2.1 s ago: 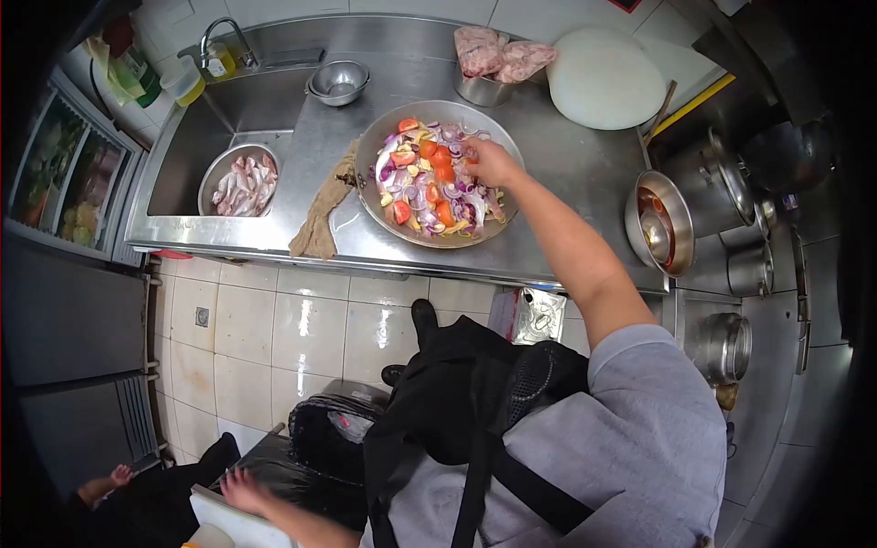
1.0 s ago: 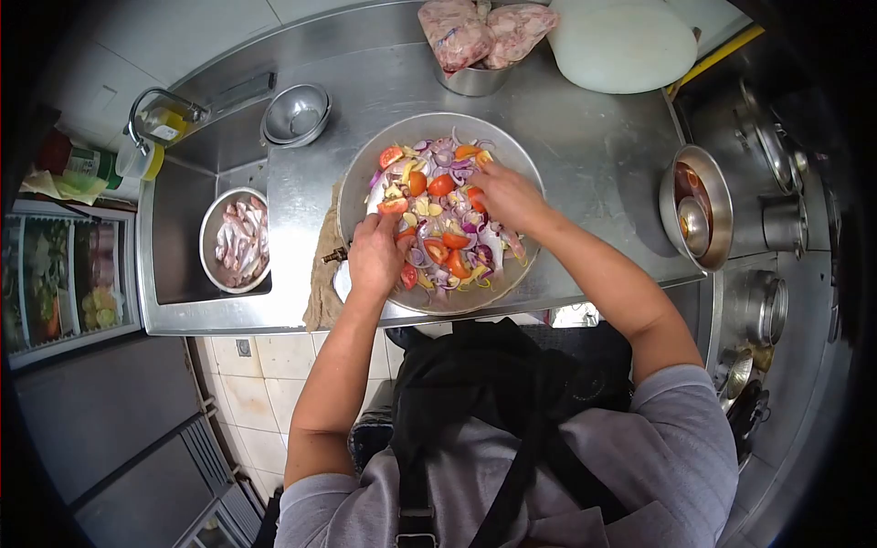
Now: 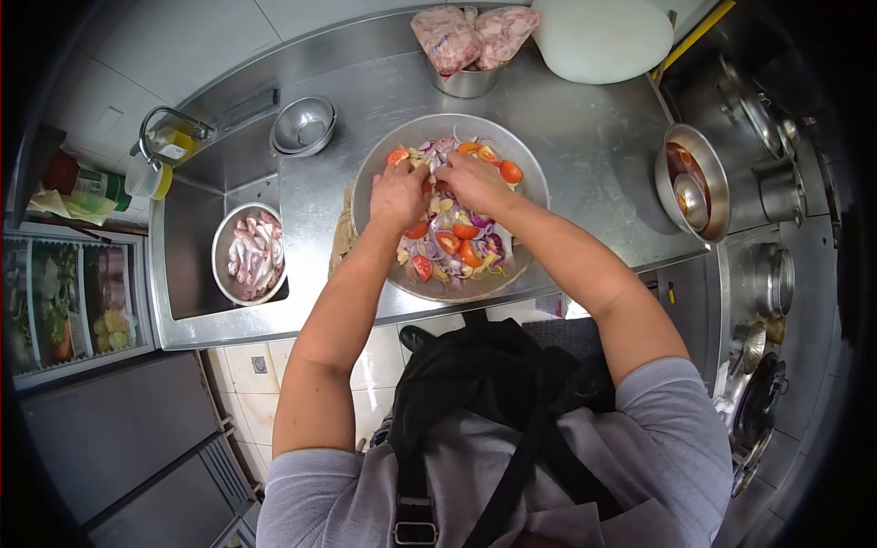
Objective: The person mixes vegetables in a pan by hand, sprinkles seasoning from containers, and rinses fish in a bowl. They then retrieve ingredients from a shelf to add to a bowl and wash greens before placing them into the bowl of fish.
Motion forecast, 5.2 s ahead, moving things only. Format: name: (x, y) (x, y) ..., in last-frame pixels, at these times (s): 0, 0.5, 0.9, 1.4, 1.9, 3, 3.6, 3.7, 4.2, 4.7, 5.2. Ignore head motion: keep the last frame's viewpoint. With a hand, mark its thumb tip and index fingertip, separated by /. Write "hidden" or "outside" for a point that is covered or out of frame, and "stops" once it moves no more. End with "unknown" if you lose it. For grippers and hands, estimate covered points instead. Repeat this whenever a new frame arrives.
left hand: (425, 187)/(423, 173) (391, 198)/(391, 179) (423, 192)/(423, 176) (410, 203)/(405, 197) (425, 259)/(418, 242) (399, 227)/(398, 214) (408, 204)/(407, 191) (402, 205)/(399, 194) (405, 212)/(404, 197) (236, 304)/(230, 297) (226, 252)/(222, 248)
right hand: (454, 185)/(445, 176) (464, 201)/(451, 195) (466, 174)/(454, 169) (460, 174)/(445, 165) (455, 249)/(448, 241) (456, 261)/(453, 251) (551, 206)/(547, 197) (563, 209)/(559, 201) (566, 201)/(562, 197) (511, 228)/(510, 221) (458, 239)/(457, 221)

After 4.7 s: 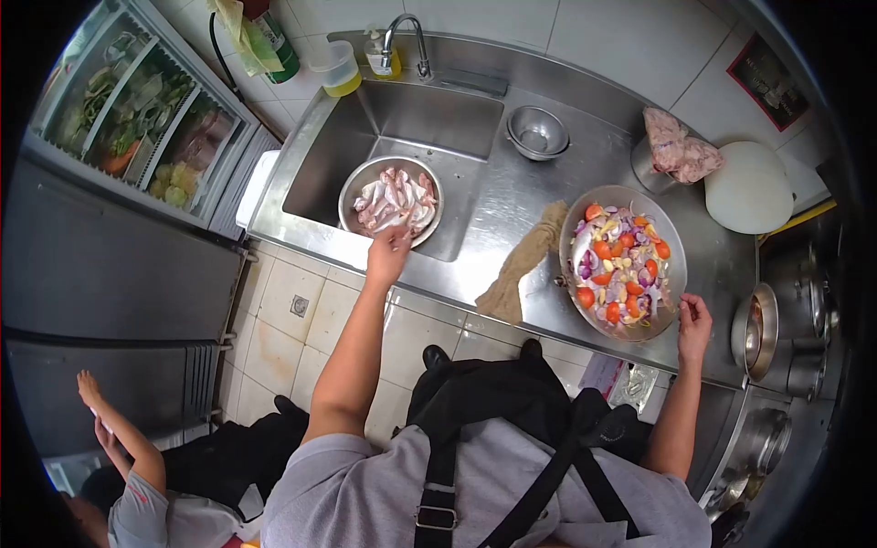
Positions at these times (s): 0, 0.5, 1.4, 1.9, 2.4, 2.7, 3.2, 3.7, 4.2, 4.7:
left hand: (412, 237)/(408, 227) (427, 185)/(426, 179) outside (473, 101)/(496, 100) unknown
right hand: (682, 299)/(681, 295) (673, 288)/(678, 277) (595, 344)/(607, 335) outside unknown

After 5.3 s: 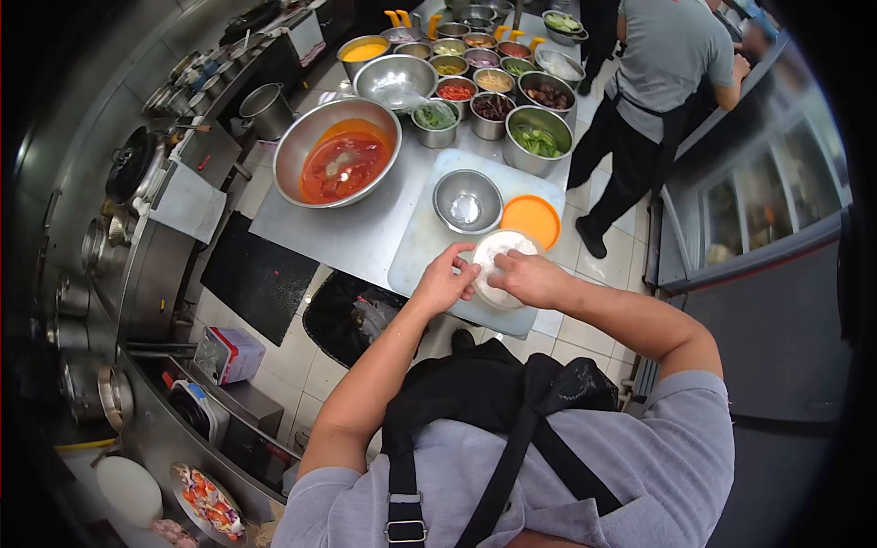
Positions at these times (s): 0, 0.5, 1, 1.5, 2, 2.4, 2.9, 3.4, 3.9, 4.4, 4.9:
left hand: (474, 266)/(471, 247) (303, 380)/(297, 374) (319, 469)/(311, 460) (305, 509)/(299, 500) (299, 501)/(292, 492) (302, 534)/(291, 526) outside outside (431, 545)/(433, 544) (446, 534)/(448, 534) (452, 529)/(457, 528)
right hand: (511, 284)/(496, 278) (507, 278)/(498, 269) (501, 273)/(496, 268) (496, 260)/(492, 259) (508, 260)/(507, 252) (295, 288)/(290, 285) (176, 524)/(174, 525) (157, 516)/(159, 518) (176, 536)/(179, 538) (157, 525)/(159, 527) (156, 516)/(156, 517)

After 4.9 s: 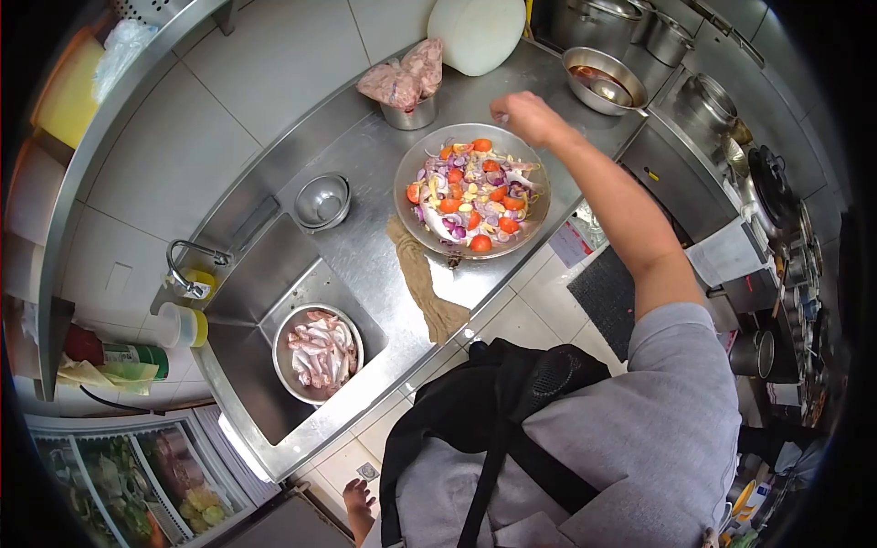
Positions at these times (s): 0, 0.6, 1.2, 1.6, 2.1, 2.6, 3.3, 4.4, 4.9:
left hand: (365, 480)/(359, 474) (354, 462)/(354, 457) (349, 476)/(347, 469) (281, 446)/(277, 440) (236, 339)/(229, 329) (228, 289)/(220, 278) (222, 281)/(224, 272) (215, 273)/(222, 271) (333, 310)/(333, 303)
right hand: (505, 117)/(501, 112) (488, 111)/(481, 107) (467, 168)/(466, 167) (517, 69)/(517, 62) (459, 167)/(446, 143) (228, 309)/(225, 308) (221, 292)/(225, 291) (645, 435)/(637, 423) (641, 383)/(644, 387)

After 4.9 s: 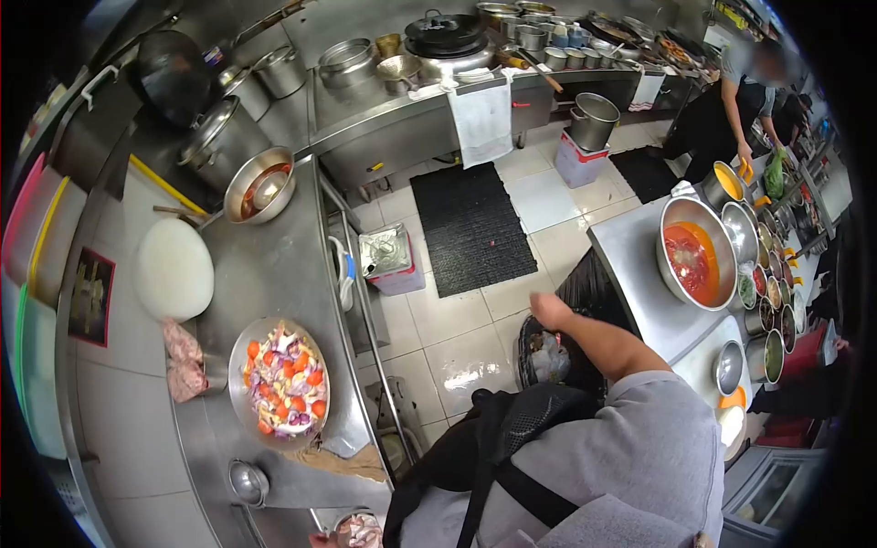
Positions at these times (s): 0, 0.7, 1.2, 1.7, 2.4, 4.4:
white towel: (482, 123) (482, 123) (482, 123) (481, 116) (480, 133) (491, 99)
left hand: (327, 527)/(323, 523) (357, 217)/(357, 215) (452, 122)/(440, 118) (474, 96)/(478, 98) (474, 122)/(477, 124) (464, 143)/(461, 151)
right hand: (529, 306)/(536, 302) (528, 210)/(529, 199) (551, 164)/(548, 163) (506, 98)/(502, 93) (542, 51)/(540, 52) (555, 38)/(555, 39)

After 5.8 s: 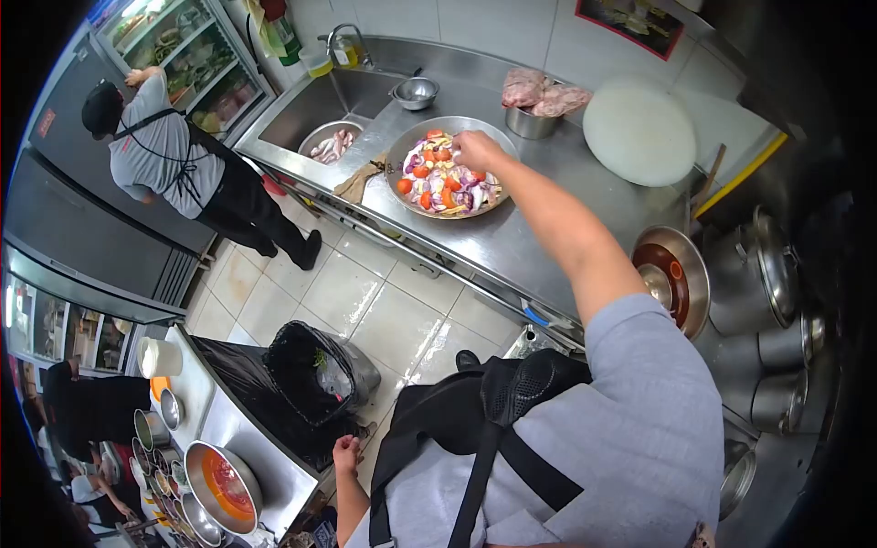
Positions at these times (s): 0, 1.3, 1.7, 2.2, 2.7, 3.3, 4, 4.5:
left hand: (359, 435)/(354, 433) (312, 338)/(309, 336) (308, 324)/(305, 321) (304, 334)/(304, 335) (293, 318)/(294, 318) (316, 324)/(314, 325) (376, 258)/(374, 261) (369, 276)/(369, 276)
right hand: (460, 157)/(458, 147) (471, 129)/(472, 128) (439, 141)/(438, 135) (468, 92)/(471, 92) (445, 68)/(454, 71) (482, 117)/(488, 118) (473, 109)/(467, 102) (481, 143)/(474, 133)

